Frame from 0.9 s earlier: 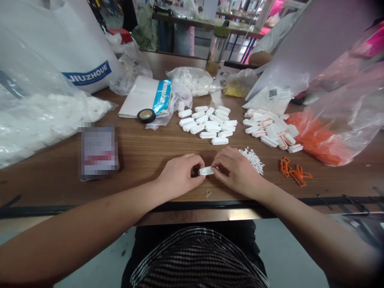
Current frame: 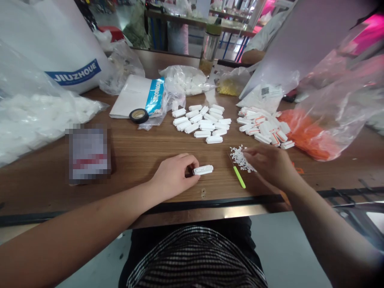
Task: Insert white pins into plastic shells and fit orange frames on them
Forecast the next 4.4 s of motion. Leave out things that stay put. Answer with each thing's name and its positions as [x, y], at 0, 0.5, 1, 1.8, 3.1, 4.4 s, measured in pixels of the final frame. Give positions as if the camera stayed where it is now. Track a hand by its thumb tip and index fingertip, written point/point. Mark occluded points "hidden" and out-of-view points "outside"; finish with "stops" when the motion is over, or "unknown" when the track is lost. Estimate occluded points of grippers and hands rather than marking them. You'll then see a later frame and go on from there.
right hand: [246, 157]/[243, 157] [259, 163]/[260, 165] [260, 162]/[258, 161] [210, 167]/[209, 170] [242, 145]/[239, 146] [244, 142]/[241, 142]

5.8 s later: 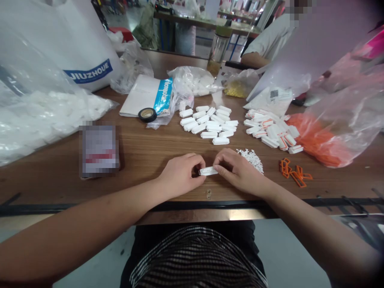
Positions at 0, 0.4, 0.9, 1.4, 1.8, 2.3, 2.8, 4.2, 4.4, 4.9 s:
right hand: [217, 167]/[218, 169] [216, 167]/[217, 170] [219, 172]/[214, 172] [250, 150]/[249, 152] [255, 148]/[258, 152] [256, 150]/[254, 149] [257, 151]/[256, 151] [219, 172]/[214, 173] [223, 174]/[216, 173] [256, 149]/[254, 149]

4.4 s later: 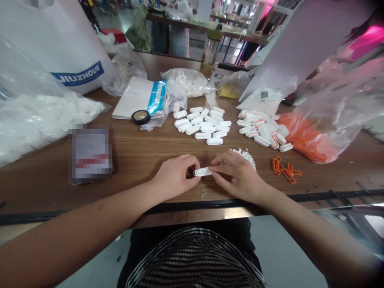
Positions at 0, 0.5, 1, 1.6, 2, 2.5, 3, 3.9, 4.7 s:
right hand: [217, 173]/[210, 172] [250, 148]/[248, 148] [248, 149]/[248, 150] [219, 167]/[217, 169] [212, 170]/[211, 172] [213, 173]/[210, 174] [246, 150]/[244, 151] [248, 151]/[248, 152] [215, 168]/[214, 170]

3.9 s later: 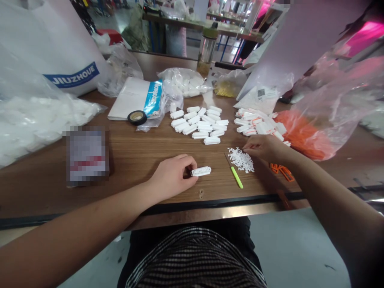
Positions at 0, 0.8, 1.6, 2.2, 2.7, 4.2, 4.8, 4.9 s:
right hand: [245, 150]/[245, 151] [211, 167]/[211, 170] [220, 165]/[213, 165] [237, 148]/[240, 151] [246, 148]/[246, 149] [210, 168]/[210, 173] [210, 175]/[208, 177] [214, 171]/[210, 172]

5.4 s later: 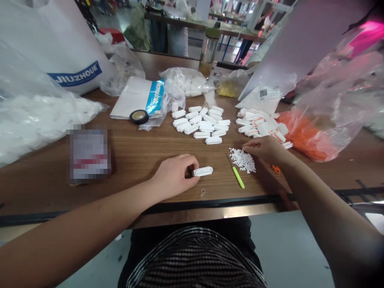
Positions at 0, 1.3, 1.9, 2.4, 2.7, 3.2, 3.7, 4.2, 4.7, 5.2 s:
right hand: [244, 149]/[243, 150] [213, 168]/[213, 171] [214, 172]/[210, 173] [241, 148]/[239, 150] [243, 149]/[243, 150] [244, 149]/[243, 150] [244, 149]/[243, 151] [246, 150]/[248, 151] [231, 158]/[231, 161] [212, 169]/[214, 172]

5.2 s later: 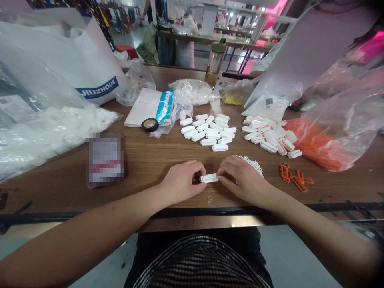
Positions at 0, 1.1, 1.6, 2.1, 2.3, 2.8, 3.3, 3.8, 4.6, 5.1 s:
right hand: [219, 176]/[221, 179] [218, 177]/[220, 181] [221, 180]/[220, 182] [253, 157]/[252, 159] [257, 159]/[255, 161] [258, 160]/[256, 161] [259, 163]/[260, 164] [259, 160]/[259, 161] [219, 175]/[220, 179] [221, 179]/[217, 180]

